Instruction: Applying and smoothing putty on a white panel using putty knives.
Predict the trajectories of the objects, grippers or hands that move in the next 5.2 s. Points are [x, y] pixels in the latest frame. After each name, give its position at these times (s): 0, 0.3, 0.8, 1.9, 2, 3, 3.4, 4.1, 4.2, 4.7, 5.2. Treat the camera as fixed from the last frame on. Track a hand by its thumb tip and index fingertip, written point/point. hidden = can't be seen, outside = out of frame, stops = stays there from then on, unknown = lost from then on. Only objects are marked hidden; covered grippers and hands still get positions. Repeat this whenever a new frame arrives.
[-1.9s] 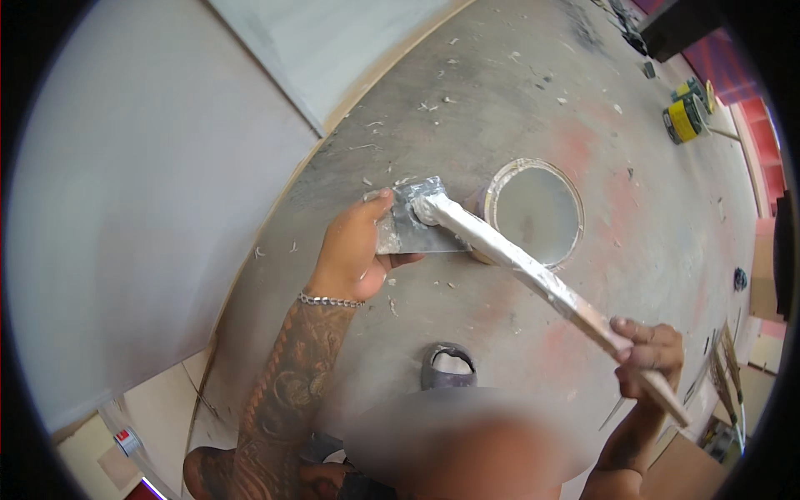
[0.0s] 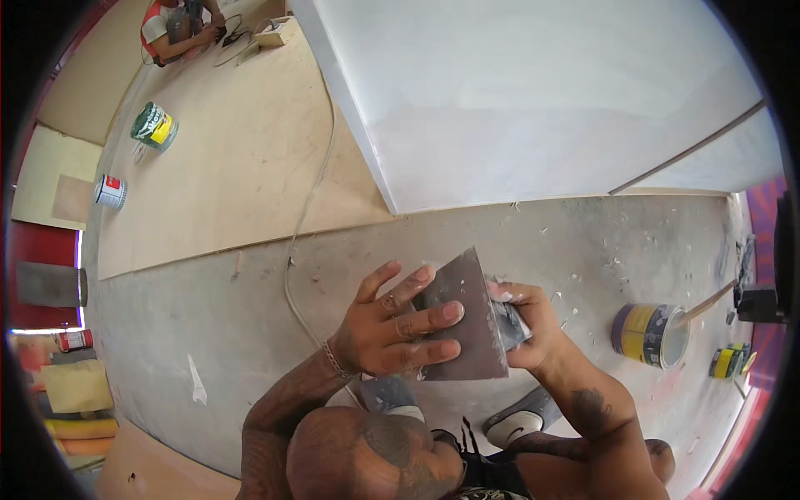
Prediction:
putty-stained metal scraper blade: [460, 319] [426, 293] [381, 280] [380, 290] [379, 294] [365, 292] [372, 292] [379, 288] [382, 288] [369, 290] [362, 296]
shiny metal scraper blade: [509, 319] [538, 238] [428, 306] [446, 267] [448, 258] [426, 219] [424, 209] [420, 177] [420, 165] [434, 232] [422, 221]
left hand: [437, 349]/[458, 344] [399, 311]/[409, 300] [361, 276]/[385, 259] [362, 309]/[372, 296] [362, 305]/[373, 296] [352, 304]/[354, 292] [360, 304]/[364, 294] [368, 298]/[372, 287] [370, 298]/[374, 287] [355, 301]/[362, 294] [347, 306]/[354, 301]
right hand: [486, 279]/[457, 287] [553, 247]/[523, 227] [446, 324]/[411, 312] [461, 264]/[450, 260] [466, 258]/[454, 253] [424, 220]/[427, 213] [421, 207]/[423, 204] [418, 165]/[418, 167] [421, 152]/[420, 156] [435, 235]/[435, 225] [417, 220]/[420, 214]

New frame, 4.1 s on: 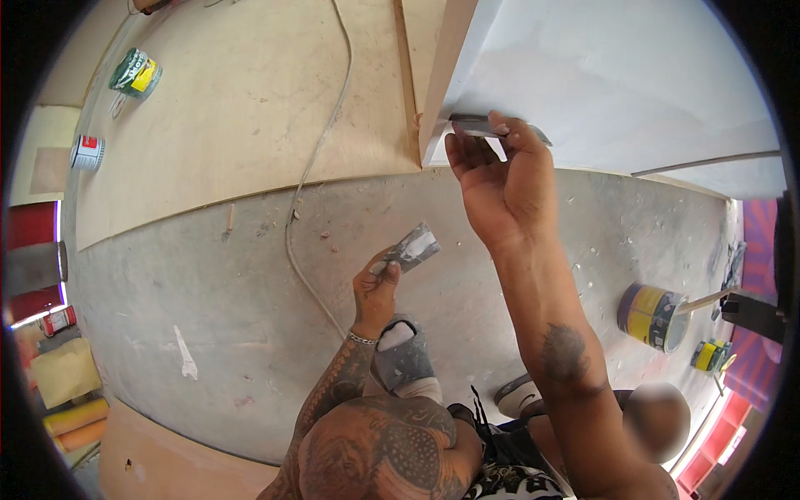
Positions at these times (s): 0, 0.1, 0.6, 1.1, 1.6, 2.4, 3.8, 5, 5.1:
putty-stained metal scraper blade: [409, 250] [412, 249] [394, 251] [384, 257] [386, 256] [391, 254] [413, 248] [365, 236] [365, 239]
shiny metal scraper blade: [498, 130] [507, 116] [474, 190] [455, 177] [472, 181] [457, 169] [516, 92] [476, 195] [470, 190]
left hand: [397, 261]/[399, 248] [399, 261]/[401, 247] [378, 263]/[384, 255] [369, 269]/[375, 263] [371, 268]/[378, 263] [378, 265]/[382, 269] [399, 259]/[402, 246] [340, 230]/[353, 206] [342, 231]/[354, 209]
right hand: [499, 116]/[493, 117] [514, 103]/[504, 106] [475, 194]/[474, 183] [451, 175]/[452, 168] [469, 177]/[469, 170] [451, 165]/[453, 158] [540, 75]/[520, 76] [478, 203]/[474, 196] [478, 194]/[471, 191]

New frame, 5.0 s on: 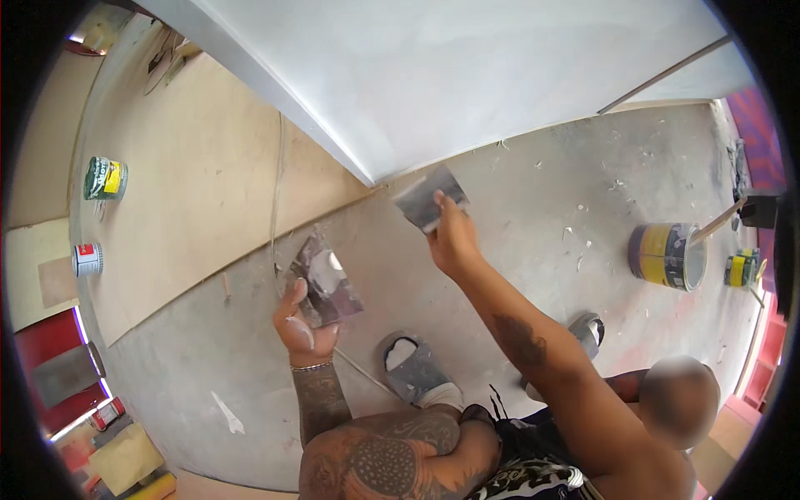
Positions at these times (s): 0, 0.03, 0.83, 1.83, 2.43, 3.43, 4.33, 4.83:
putty-stained metal scraper blade: [322, 281] [326, 283] [339, 286] [357, 281] [346, 276] [361, 276] [365, 266] [353, 273]
shiny metal scraper blade: [430, 199] [423, 196] [401, 173] outside [442, 263] [531, 62] [459, 54] [458, 142]
left hand: [297, 284]/[304, 257] [302, 283]/[308, 258] [315, 291]/[321, 269] [331, 284]/[343, 261] [318, 268]/[338, 258] [365, 286]/[369, 262] [359, 279]/[360, 257] [349, 286]/[348, 261]
right hand: [433, 207]/[430, 199] [430, 197]/[426, 195] [393, 170]/[396, 162] outside [454, 278]/[429, 256] [507, 96]/[544, 42] [445, 97]/[486, 17] [448, 154]/[466, 98]

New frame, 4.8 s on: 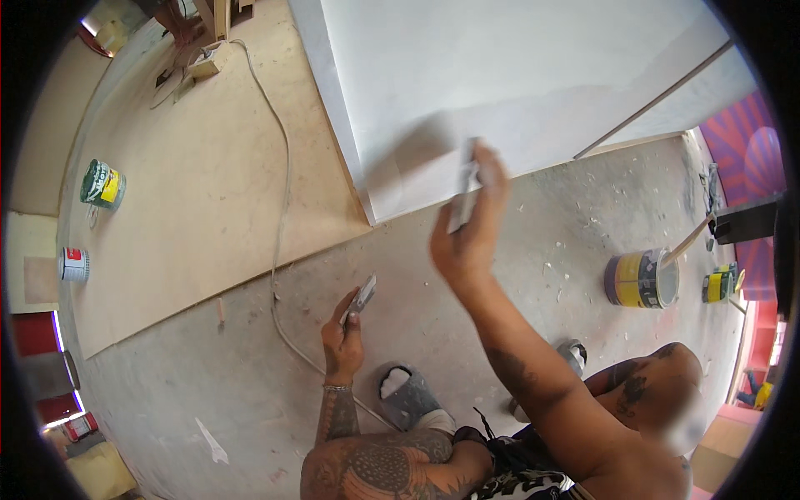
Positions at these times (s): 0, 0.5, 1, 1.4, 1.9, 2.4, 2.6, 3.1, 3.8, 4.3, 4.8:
putty-stained metal scraper blade: [359, 300] [363, 295] [316, 304] [361, 309] [356, 305] [362, 306] [359, 305] [360, 305] [294, 310] [347, 311] [351, 305]
shiny metal scraper blade: [466, 184] [404, 162] [428, 300] [401, 151] [404, 165] [425, 145] [409, 146] [407, 190] [424, 274] [407, 144] [411, 233]
left hand: [355, 311]/[354, 289] [344, 307]/[350, 294] [272, 294]/[285, 264] [337, 306]/[352, 283] [331, 300]/[342, 284] [336, 305]/[350, 284] [334, 305]/[348, 284] [337, 301]/[349, 288] [264, 308]/[271, 280] [327, 308]/[338, 283] [331, 307]/[345, 279]
right hand: [456, 194]/[477, 148] [408, 194]/[421, 125] [447, 310]/[418, 291] [396, 176]/[366, 132] [407, 184]/[373, 153] [424, 171]/[386, 133] [412, 169]/[370, 140] [409, 211]/[378, 186] [440, 284]/[405, 265] [406, 175]/[370, 137] [435, 248]/[397, 218]

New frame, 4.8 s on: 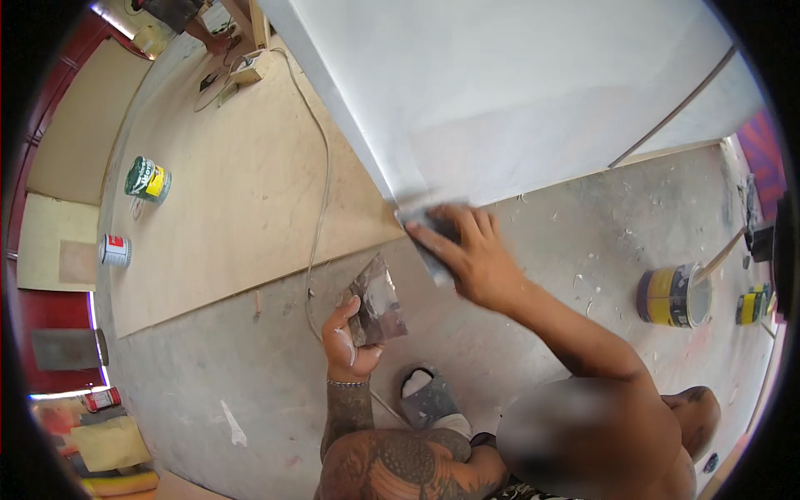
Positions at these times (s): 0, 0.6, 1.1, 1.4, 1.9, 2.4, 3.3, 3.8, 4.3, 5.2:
putty-stained metal scraper blade: [374, 302] [379, 294] [366, 295] [361, 298] [376, 295] [383, 295] [387, 297] [418, 300] [519, 268] [550, 269]
shiny metal scraper blade: [432, 237] [453, 289] [454, 128] [470, 174] [452, 165] [447, 130] [480, 140] [466, 304] [583, 323] [572, 300]
left hand: [354, 303]/[370, 278] [358, 290]/[369, 269] [340, 291]/[352, 270] [339, 297]/[351, 269] [354, 294]/[370, 270] [361, 291]/[374, 270] [367, 294]/[378, 272] [398, 290]/[415, 281] [507, 246]/[515, 244] [548, 259]/[545, 262]
right hand: [457, 253]/[418, 222] [487, 300]/[428, 295] [464, 157]/[417, 119] [480, 196]/[440, 162] [468, 189]/[428, 157] [465, 154]/[427, 102] [502, 170]/[482, 103] [485, 326]/[450, 305] [597, 341]/[581, 316] [579, 314]/[573, 289]

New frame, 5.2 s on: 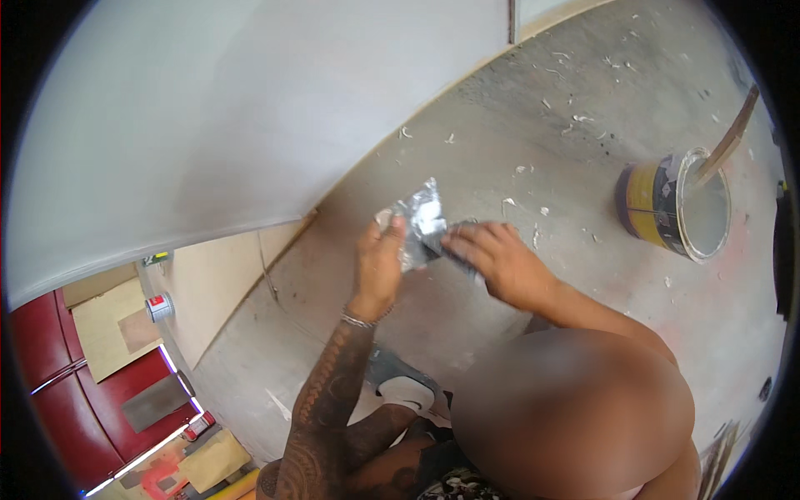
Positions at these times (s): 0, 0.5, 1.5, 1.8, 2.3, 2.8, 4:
putty-stained metal scraper blade: [412, 225] [414, 229] [428, 233] [431, 234] [424, 243] [426, 219] [508, 204]
shiny metal scraper blade: [460, 252] [474, 242] [464, 261] [456, 255] [470, 241] [470, 221] [518, 272]
left hand: [399, 218]/[411, 216] [395, 207]/[409, 208] [412, 215]/[424, 219] [409, 210]/[421, 210] [406, 218]/[420, 224] [400, 199]/[412, 198] [500, 231]/[508, 210]
right hand: [483, 266]/[453, 240] [494, 254]/[471, 221] [492, 271]/[463, 248] [485, 263]/[462, 237] [488, 259]/[467, 230] [488, 254]/[468, 224] [530, 257]/[520, 274]

